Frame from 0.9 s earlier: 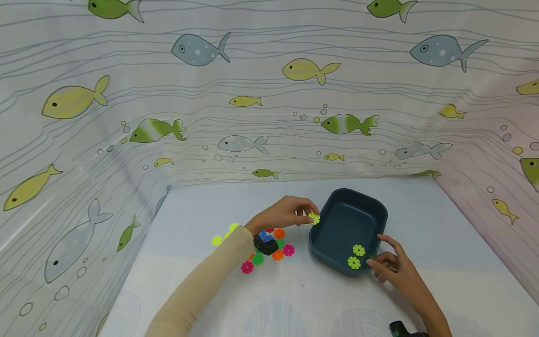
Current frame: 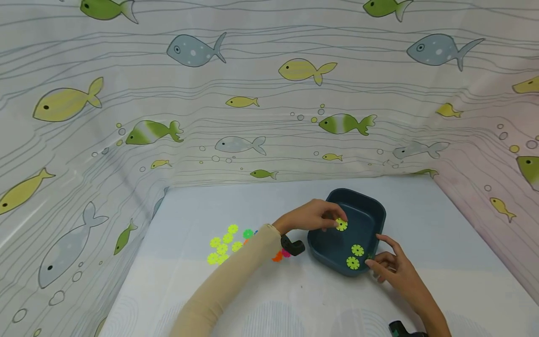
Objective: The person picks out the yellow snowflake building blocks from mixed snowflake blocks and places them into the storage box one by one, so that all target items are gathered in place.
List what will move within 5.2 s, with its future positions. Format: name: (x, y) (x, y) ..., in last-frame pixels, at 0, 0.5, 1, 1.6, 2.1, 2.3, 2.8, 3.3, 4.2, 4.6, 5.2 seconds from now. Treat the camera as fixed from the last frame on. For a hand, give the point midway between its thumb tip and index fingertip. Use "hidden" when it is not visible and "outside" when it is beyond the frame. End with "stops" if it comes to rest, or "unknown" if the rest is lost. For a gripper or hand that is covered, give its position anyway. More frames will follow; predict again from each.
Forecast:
yellow snowflake block: (341, 225) (354, 228) (362, 232) (363, 236) stops
left hand: (338, 225) (351, 228) (360, 234) (361, 236) (362, 239) (362, 239) (358, 236) (352, 227) (306, 220) (280, 218) (250, 221)

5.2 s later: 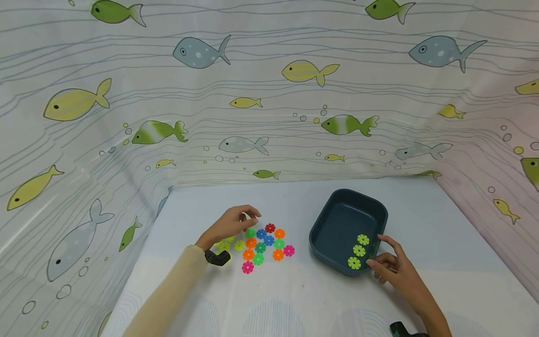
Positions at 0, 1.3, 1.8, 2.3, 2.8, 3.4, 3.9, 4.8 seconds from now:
yellow snowflake block: (236, 228) (236, 228) (234, 226) (236, 226) (241, 223) (249, 221) (255, 221) (272, 219)
left hand: (253, 221) (231, 229) (230, 227) (232, 226) (236, 224) (244, 222) (251, 222) (268, 220)

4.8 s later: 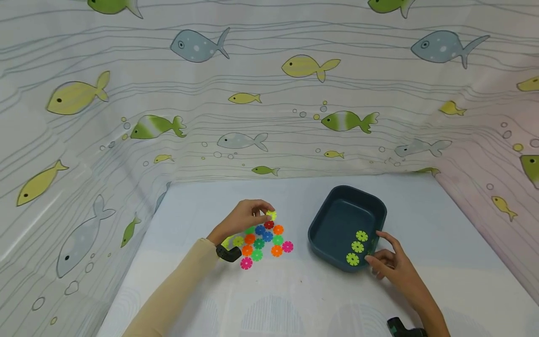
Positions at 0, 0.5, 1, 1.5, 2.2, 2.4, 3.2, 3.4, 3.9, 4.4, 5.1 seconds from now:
yellow snowflake block: (271, 215) (287, 210) (305, 209) (322, 212) (340, 214) (346, 215) (363, 221) (365, 222) stops
left hand: (267, 216) (283, 212) (302, 210) (318, 213) (337, 214) (342, 215) (361, 221) (362, 223) (365, 223) (366, 226) (362, 223)

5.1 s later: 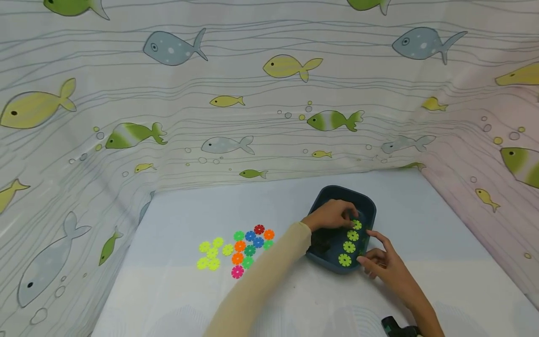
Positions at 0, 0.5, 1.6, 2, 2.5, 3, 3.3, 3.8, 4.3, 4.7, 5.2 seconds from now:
left hand: (352, 223) (342, 216) (290, 216) (265, 223) (238, 230) (221, 236) (216, 241) (212, 242) (211, 243) (211, 240) (217, 237)

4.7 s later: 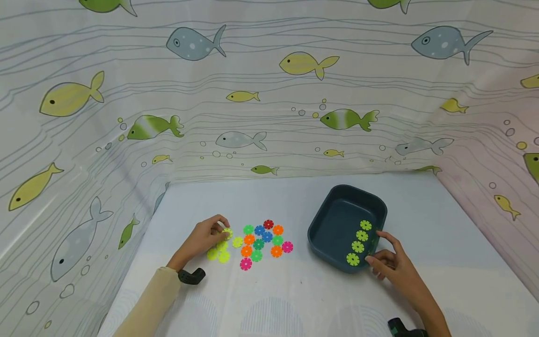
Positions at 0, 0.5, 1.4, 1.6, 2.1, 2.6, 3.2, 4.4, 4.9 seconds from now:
yellow snowflake block: (227, 233) (232, 230) (245, 221) (249, 220) (259, 216) (272, 212) (289, 208) (335, 210) (346, 210)
left hand: (223, 232) (229, 230) (241, 222) (245, 221) (255, 218) (268, 214) (286, 210) (332, 210) (342, 210)

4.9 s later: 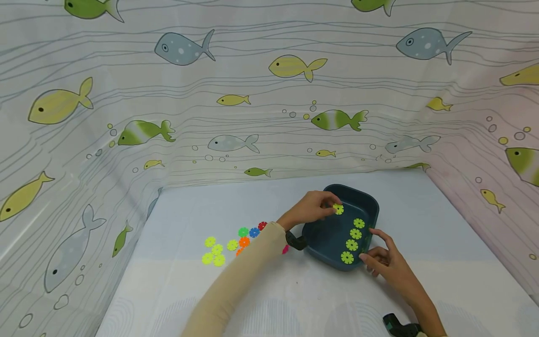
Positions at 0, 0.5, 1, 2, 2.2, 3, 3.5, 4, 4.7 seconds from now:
yellow snowflake block: (338, 209) (348, 209) (352, 211) stops
left hand: (335, 209) (345, 210) (349, 211) (353, 211) (352, 212) (339, 198) (322, 201) (296, 213) (257, 227)

